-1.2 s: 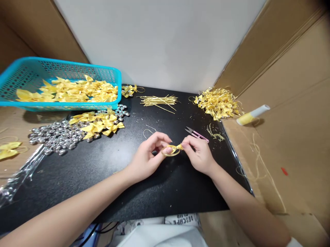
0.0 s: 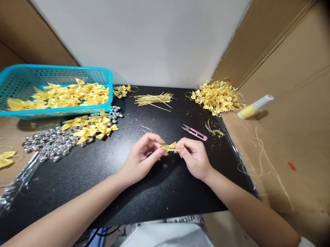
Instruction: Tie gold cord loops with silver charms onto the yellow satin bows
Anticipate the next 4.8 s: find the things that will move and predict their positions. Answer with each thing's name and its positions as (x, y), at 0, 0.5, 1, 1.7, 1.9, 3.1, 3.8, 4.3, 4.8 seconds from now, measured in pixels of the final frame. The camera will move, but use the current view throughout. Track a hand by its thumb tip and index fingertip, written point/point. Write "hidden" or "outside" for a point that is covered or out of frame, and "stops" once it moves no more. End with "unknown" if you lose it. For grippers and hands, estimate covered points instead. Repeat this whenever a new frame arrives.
yellow satin bow with gold loop and charm: (170, 147) (167, 148) (170, 150) (170, 152) (170, 153) (169, 153) (170, 158) (172, 154) (169, 152)
left hand: (164, 150)/(163, 146) (166, 149)/(165, 149) (161, 159)/(166, 166) (164, 161)/(164, 167) (162, 156)/(163, 157) (164, 155)/(164, 163) (167, 162)/(168, 166) (170, 158)/(166, 167) (170, 152)/(164, 165)
right hand: (178, 145)/(177, 156) (175, 151)/(175, 157) (176, 154)/(174, 157) (175, 157)/(176, 164) (180, 153)/(179, 159) (176, 154)/(176, 158) (174, 160)/(174, 165) (177, 157)/(183, 168) (170, 160)/(171, 157)

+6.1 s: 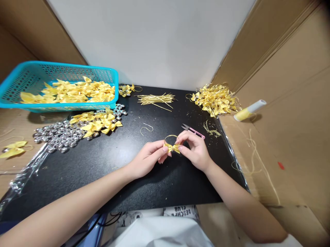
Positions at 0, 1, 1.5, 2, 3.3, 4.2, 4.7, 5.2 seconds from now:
yellow satin bow with gold loop and charm: (172, 148) (173, 141) (173, 144) (169, 146) (165, 139) (165, 141) stops
pink thread snips: (193, 131) (193, 131) (193, 131) (193, 131) (180, 144) (182, 146) stops
left hand: (170, 147)/(169, 158) (167, 151)/(173, 144) (167, 143)/(164, 153) (166, 143)/(163, 155) (162, 139)/(158, 151) (163, 141)/(159, 154) unknown
right hand: (178, 146)/(178, 147) (175, 142)/(180, 145) (176, 144)/(178, 145) (187, 132)/(189, 131) (178, 144)/(178, 149) stops

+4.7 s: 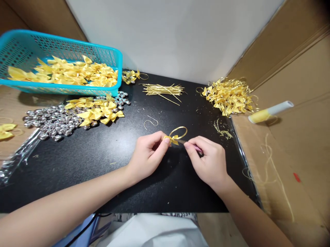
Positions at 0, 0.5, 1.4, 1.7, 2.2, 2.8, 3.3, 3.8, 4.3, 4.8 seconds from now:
yellow satin bow with gold loop and charm: (173, 139) (173, 140) (173, 140) (173, 140) (175, 142) (180, 151) (239, 117) hidden hidden hidden
pink thread snips: (192, 146) (191, 147) (192, 147) (192, 147) (206, 138) (209, 144) (258, 110) (258, 126) hidden hidden
right hand: (186, 143)/(187, 152) (185, 144)/(186, 151) (184, 144)/(185, 152) (186, 144)/(187, 152) (191, 140)/(193, 131) (190, 148)/(191, 152) (249, 103)/(249, 103) (252, 127)/(246, 125) (239, 117)/(241, 117) unknown

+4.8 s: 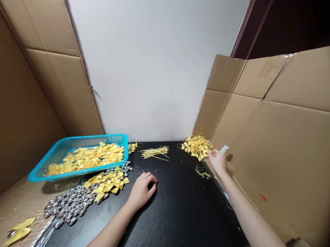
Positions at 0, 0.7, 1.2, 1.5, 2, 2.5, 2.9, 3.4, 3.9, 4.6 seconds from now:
short thin pale thread: (152, 180) (152, 180) (152, 180) (152, 180) (148, 182) (157, 175) (157, 172) (158, 178) (160, 180) (157, 177)
left hand: (154, 183)/(156, 184) (148, 175)/(149, 176) (146, 181)/(147, 179) (144, 177)/(145, 174) (144, 172)/(143, 169) (159, 182)/(158, 177) (159, 176)/(158, 177) (157, 180)/(155, 182) (157, 187)/(155, 186) (154, 174)/(155, 172)

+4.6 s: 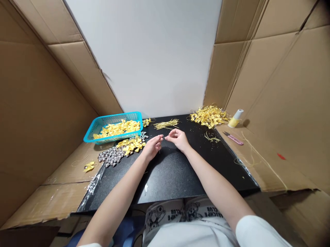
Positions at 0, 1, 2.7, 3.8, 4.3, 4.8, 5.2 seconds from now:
right hand: (164, 138)/(170, 136) (166, 139)/(169, 140) (164, 142)/(165, 144) (164, 140)/(165, 143) (165, 140)/(161, 143) (165, 140)/(162, 143) (166, 137)/(164, 139)

